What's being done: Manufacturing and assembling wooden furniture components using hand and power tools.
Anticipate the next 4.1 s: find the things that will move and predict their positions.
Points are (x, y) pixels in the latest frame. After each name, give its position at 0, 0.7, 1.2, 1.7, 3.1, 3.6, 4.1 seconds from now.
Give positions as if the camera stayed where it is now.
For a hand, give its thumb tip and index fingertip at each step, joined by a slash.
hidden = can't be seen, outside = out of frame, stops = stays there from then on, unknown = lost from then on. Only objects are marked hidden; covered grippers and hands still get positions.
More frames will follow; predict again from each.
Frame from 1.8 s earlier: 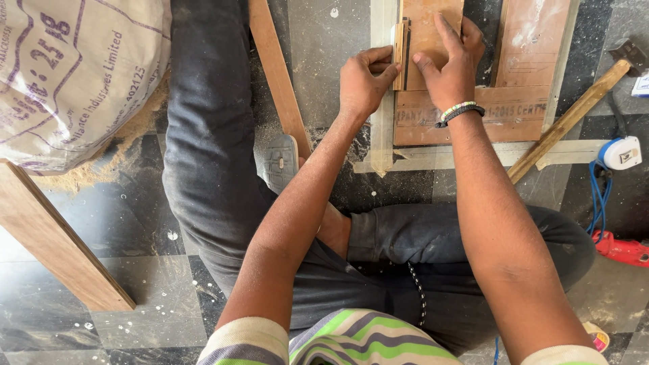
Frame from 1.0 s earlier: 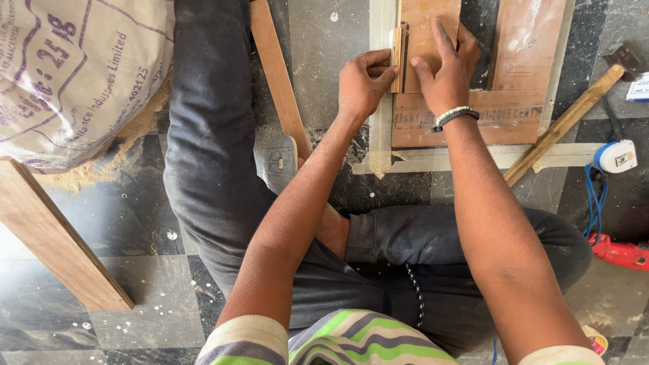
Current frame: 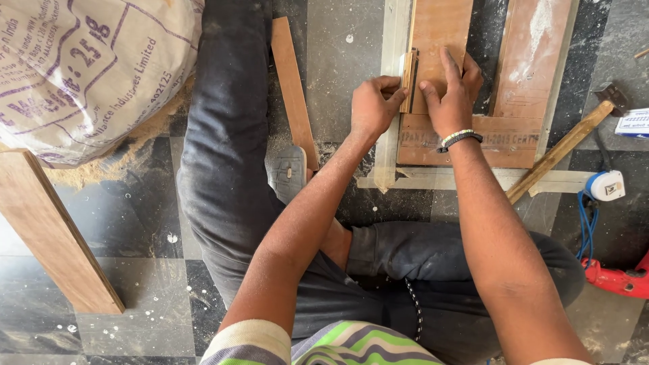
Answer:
small wooden block: (409, 81) (414, 82) (414, 75) (337, 39) (333, 49) stops
red power drill: (621, 280) (621, 280) (621, 280) (621, 280) (621, 280) (621, 280) outside
left hand: (406, 90)/(396, 79) (412, 92)/(401, 84) (414, 94)/(399, 84) (337, 55)/(325, 45) (470, 295)/(476, 294) outside (453, 162)/(445, 137)
right hand: (421, 86)/(444, 49) (425, 86)/(447, 51) (425, 85)/(451, 47) (427, 81)/(452, 44) (528, 209)/(539, 187) (630, 281)/(633, 274) (629, 282)/(601, 266)

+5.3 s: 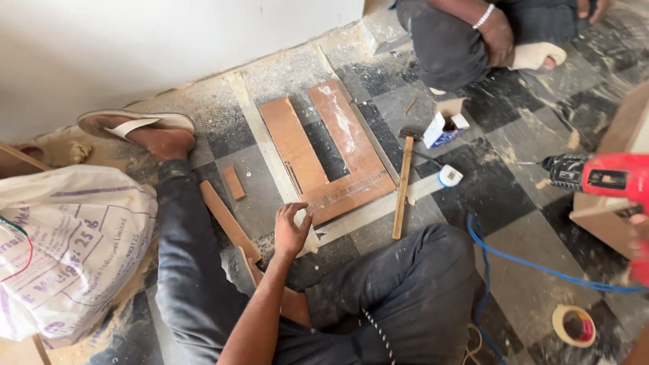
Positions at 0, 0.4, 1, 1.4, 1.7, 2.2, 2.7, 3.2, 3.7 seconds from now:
red power drill: hidden (559, 216) (375, 258) (378, 225) (342, 120) (340, 97) (340, 105) (336, 104) (323, 105)
left hand: (310, 213)/(304, 204) (411, 252)/(392, 192) (377, 300)/(348, 232) (379, 268)/(350, 203) (347, 177)/(312, 119) (338, 144)/(309, 95) (336, 147)/(307, 100) (337, 150)/(304, 103) (278, 85)/(280, 90)

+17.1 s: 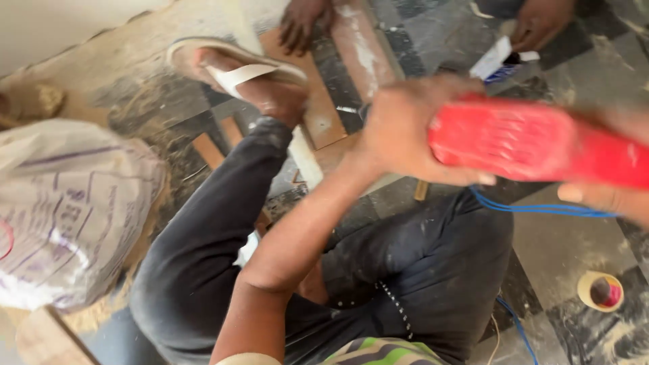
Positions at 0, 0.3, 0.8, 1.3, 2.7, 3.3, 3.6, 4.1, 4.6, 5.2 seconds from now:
red power drill: (492, 137) (578, 232) (555, 240) (540, 219) stops
wooden-handled hammer: (421, 190) (421, 190) (421, 190) (421, 190) (421, 190) (421, 190) (421, 190) (421, 190) (421, 190) (413, 118)
thin wooden dowel: hidden (439, 30) (439, 30) (439, 30) (439, 30) (345, 68) (317, 97) (315, 105) (312, 105) (309, 109)
left hand: (491, 173)/(482, 88) (548, 252)/(571, 204) (464, 173)/(452, 165) (344, 165)/(340, 165) (309, 127)/(301, 132) (305, 130)/(298, 135) (305, 132)/(299, 136) stops
right hand: (567, 204)/(552, 151) (586, 276)/(594, 266) (567, 277)/(550, 266) (566, 262)/(555, 279) (409, 32)/(400, 19) (343, 65)/(348, 65) (318, 98)/(317, 98) (314, 105)/(314, 103) (310, 105)/(310, 101) (424, 123)/(436, 122)

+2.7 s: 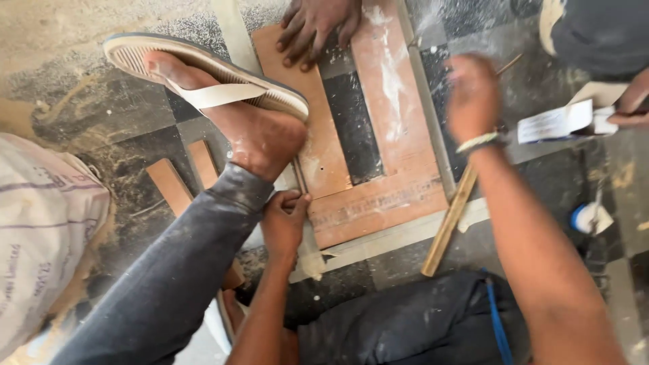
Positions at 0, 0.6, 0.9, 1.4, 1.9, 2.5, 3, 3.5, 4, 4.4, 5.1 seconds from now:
wooden-handled hammer: (458, 203) (458, 203) (458, 203) (458, 203) (458, 203) (455, 195) (470, 183) (362, 244) (380, 234) (357, 233) (366, 208)
thin wooden dowel: (506, 66) (365, 138) (323, 165) (318, 173) (315, 173) (311, 175) (311, 175) (311, 175) (311, 175) (311, 175) hidden
right hand: (453, 88)/(444, 70) (363, 135)/(369, 130) (324, 165)/(323, 164) (318, 173)/(318, 170) (313, 173)/(313, 170) (448, 195)/(461, 191) (445, 208)/(460, 201) (364, 300)/(368, 285) (369, 304)/(377, 290) (363, 300)/(366, 286) (397, 237)/(412, 237)

